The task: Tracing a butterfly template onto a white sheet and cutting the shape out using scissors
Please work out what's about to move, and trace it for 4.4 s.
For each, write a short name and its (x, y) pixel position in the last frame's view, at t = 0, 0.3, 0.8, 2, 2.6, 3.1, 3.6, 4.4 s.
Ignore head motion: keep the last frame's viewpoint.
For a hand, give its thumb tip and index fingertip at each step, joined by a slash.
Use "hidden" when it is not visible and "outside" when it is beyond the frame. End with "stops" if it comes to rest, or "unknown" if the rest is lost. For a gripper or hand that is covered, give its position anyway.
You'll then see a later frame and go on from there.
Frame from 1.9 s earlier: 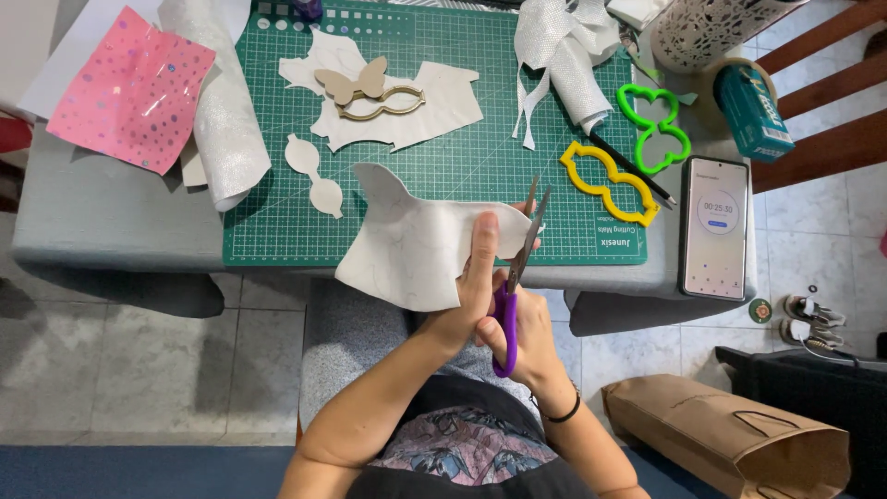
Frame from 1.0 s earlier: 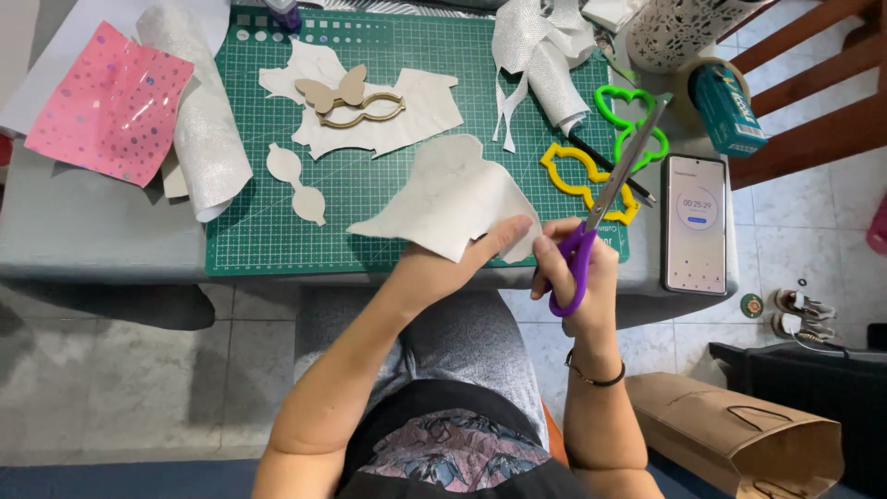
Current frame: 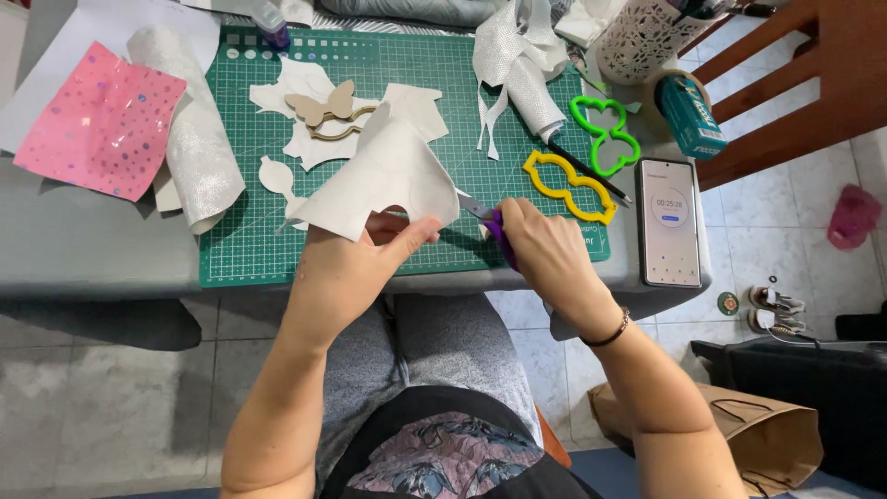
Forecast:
purple-handled scissors: (485, 216) (495, 211) (639, 57) (492, 275) (490, 277) (490, 277) (488, 283) (488, 287)
white sheet with traced outlines: (388, 173) (382, 180) (432, 185) (432, 187) (427, 187) (422, 183) (413, 209) (407, 211)
left hand: (449, 210)/(416, 222) (443, 221)/(403, 217) (468, 229)/(439, 199) (475, 235)/(447, 233) (478, 236)/(444, 248) (478, 229)/(438, 227) (489, 249)/(461, 261) (487, 249)/(449, 260)
right hand: (514, 228)/(509, 223) (521, 232)/(517, 221) (631, 80)/(645, 81) (464, 348)/(466, 309) (462, 338)/(474, 314) (461, 336)/(471, 316) (472, 349)/(454, 324) (471, 344)/(458, 330)

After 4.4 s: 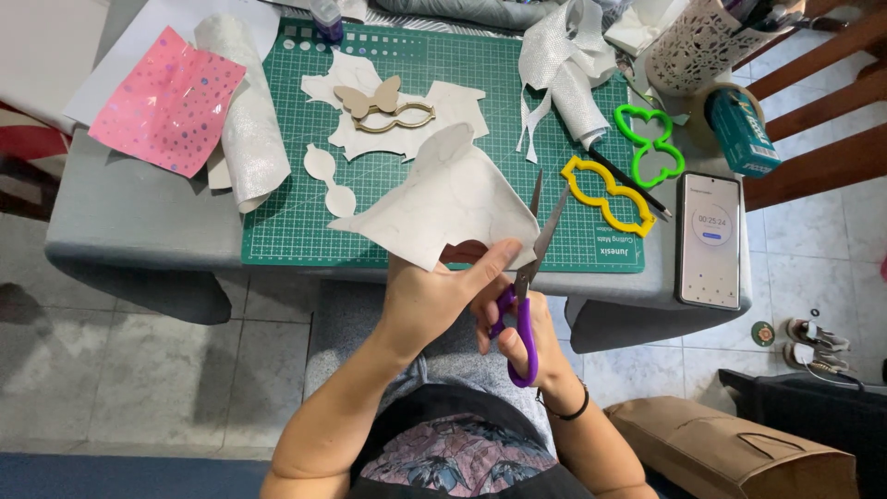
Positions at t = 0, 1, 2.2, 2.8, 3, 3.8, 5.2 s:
purple-handled scissors: (523, 284) (529, 281) (535, 285) (535, 288) stops
white sheet with traced outlines: (450, 201) (464, 190) (483, 195) (491, 175) (494, 176) (511, 190) (491, 185)
left hand: (527, 245)/(487, 254) (526, 232)/(483, 249) (526, 243)/(479, 255) (517, 256)/(474, 253) (511, 259)/(468, 253) (516, 257)/(483, 238) (509, 243)/(464, 238)
right hand: (502, 338)/(487, 325) (508, 342)/(500, 329) (520, 357)/(506, 327) (528, 363)/(515, 335) (526, 362)/(523, 338) (537, 360)/(536, 335) (491, 338)/(500, 339)

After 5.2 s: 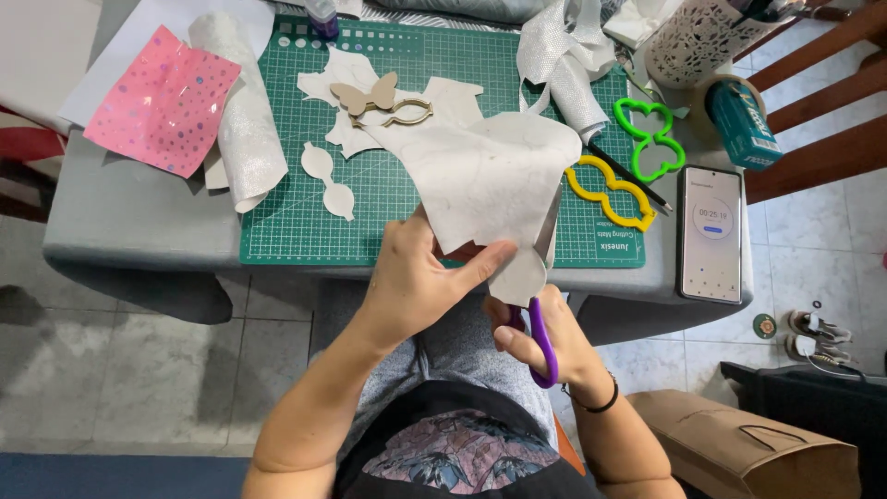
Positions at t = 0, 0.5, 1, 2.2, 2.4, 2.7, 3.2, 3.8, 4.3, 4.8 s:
white sheet with traced outlines: (488, 180) (485, 188) (482, 191) (454, 196) (451, 191) (439, 165) (449, 162) (461, 165) (461, 169) (471, 162)
left hand: (507, 239)/(461, 235) (513, 242)/(467, 242) (521, 256)/(477, 244) (520, 247)/(506, 272) (522, 248)/(508, 266) (514, 258)/(467, 208) (509, 253)/(461, 201) (513, 244)/(477, 236) (502, 251)/(466, 223) (500, 252)/(466, 217)
right hand: (489, 335)/(499, 336) (489, 336)/(501, 345) (492, 331)/(507, 345) (483, 329)/(485, 312) (486, 327)/(490, 320) (488, 327)/(490, 318) (493, 332)/(504, 344) (492, 334)/(502, 340) (495, 335)/(502, 353) (501, 330)/(509, 328)

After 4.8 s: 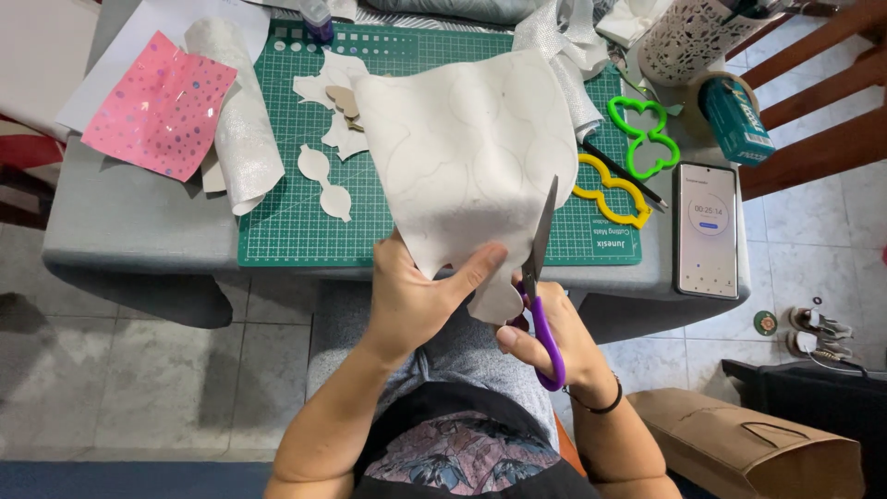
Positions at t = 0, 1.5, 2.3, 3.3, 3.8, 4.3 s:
white sheet with traced outlines: (466, 164) (483, 169) (492, 167) (491, 166) (492, 166) (498, 166)
left hand: (496, 253)/(462, 219) (488, 270)/(466, 225) (498, 264)/(469, 221) (501, 256)/(464, 233) (503, 257)/(462, 235) (490, 249)/(460, 133)
right hand: (499, 330)/(507, 328) (508, 346)/(522, 336) (514, 347)/(525, 331) (498, 348)/(496, 349) (498, 343)/(488, 355) (509, 337)/(524, 326)

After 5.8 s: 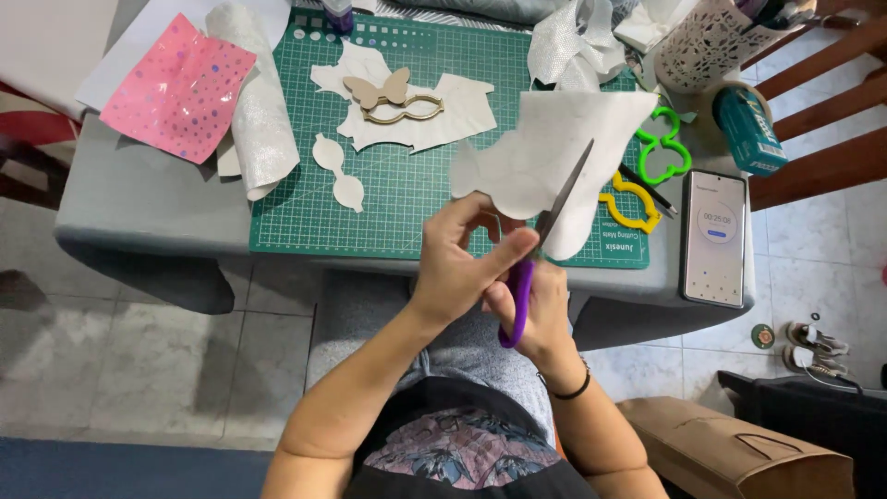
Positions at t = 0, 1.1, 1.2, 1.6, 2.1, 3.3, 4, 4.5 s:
purple-handled scissors: (536, 244) (543, 290) (538, 290) (522, 258) (522, 244) (530, 239) stops
white sheet with traced outlines: (561, 164) (559, 176) (557, 175) (557, 162) (561, 173) (576, 177) stops
left hand: (536, 255)/(514, 230) (522, 173)/(505, 177) (520, 168)/(499, 176) (517, 161)/(504, 170) (520, 163)/(512, 180) (521, 184)/(500, 191) (523, 187)/(497, 199) (522, 186)/(494, 201)
right hand: (485, 292)/(491, 293) (549, 354)/(535, 348) (539, 347)/(527, 343) (502, 317)/(495, 298) (502, 303)/(488, 283) (507, 295)/(511, 284) stops

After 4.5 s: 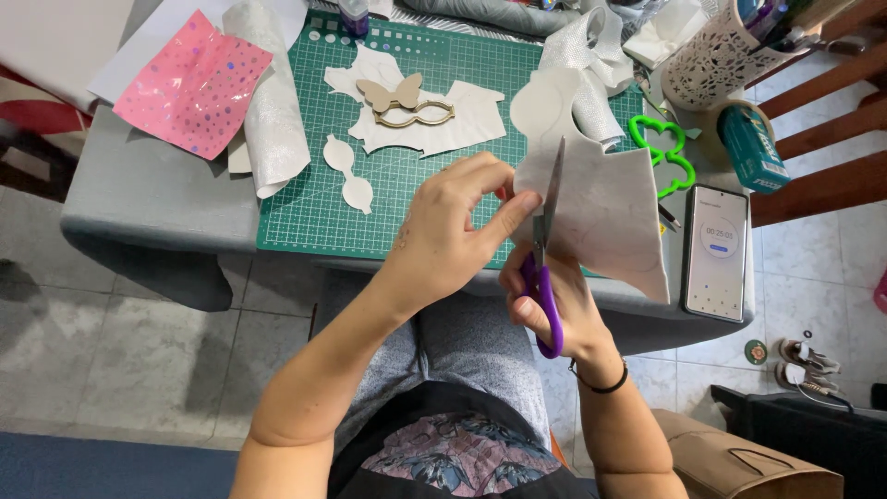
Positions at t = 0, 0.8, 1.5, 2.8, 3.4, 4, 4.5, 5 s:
purple-handled scissors: (541, 249) (536, 254) (536, 256) (550, 264) (554, 265) (558, 266) (561, 272) (563, 273)
white sheet with traced outlines: (593, 191) (597, 192) (594, 193) (583, 204) (581, 206) (584, 203) (583, 205) (580, 212)
left hand: (535, 194)/(505, 208) (540, 216)/(519, 242) (536, 204)/(511, 239) (540, 221)/(506, 244) (543, 221)/(519, 243) (545, 220)/(524, 248) (541, 225)/(521, 253) (541, 234)/(514, 257)
right hand: (513, 300)/(521, 297) (511, 314)/(491, 293) (505, 312)/(494, 299) (529, 331)/(519, 314) (536, 339)/(517, 307) (538, 347)/(521, 306) (541, 346)/(538, 319) (542, 349)/(544, 330)

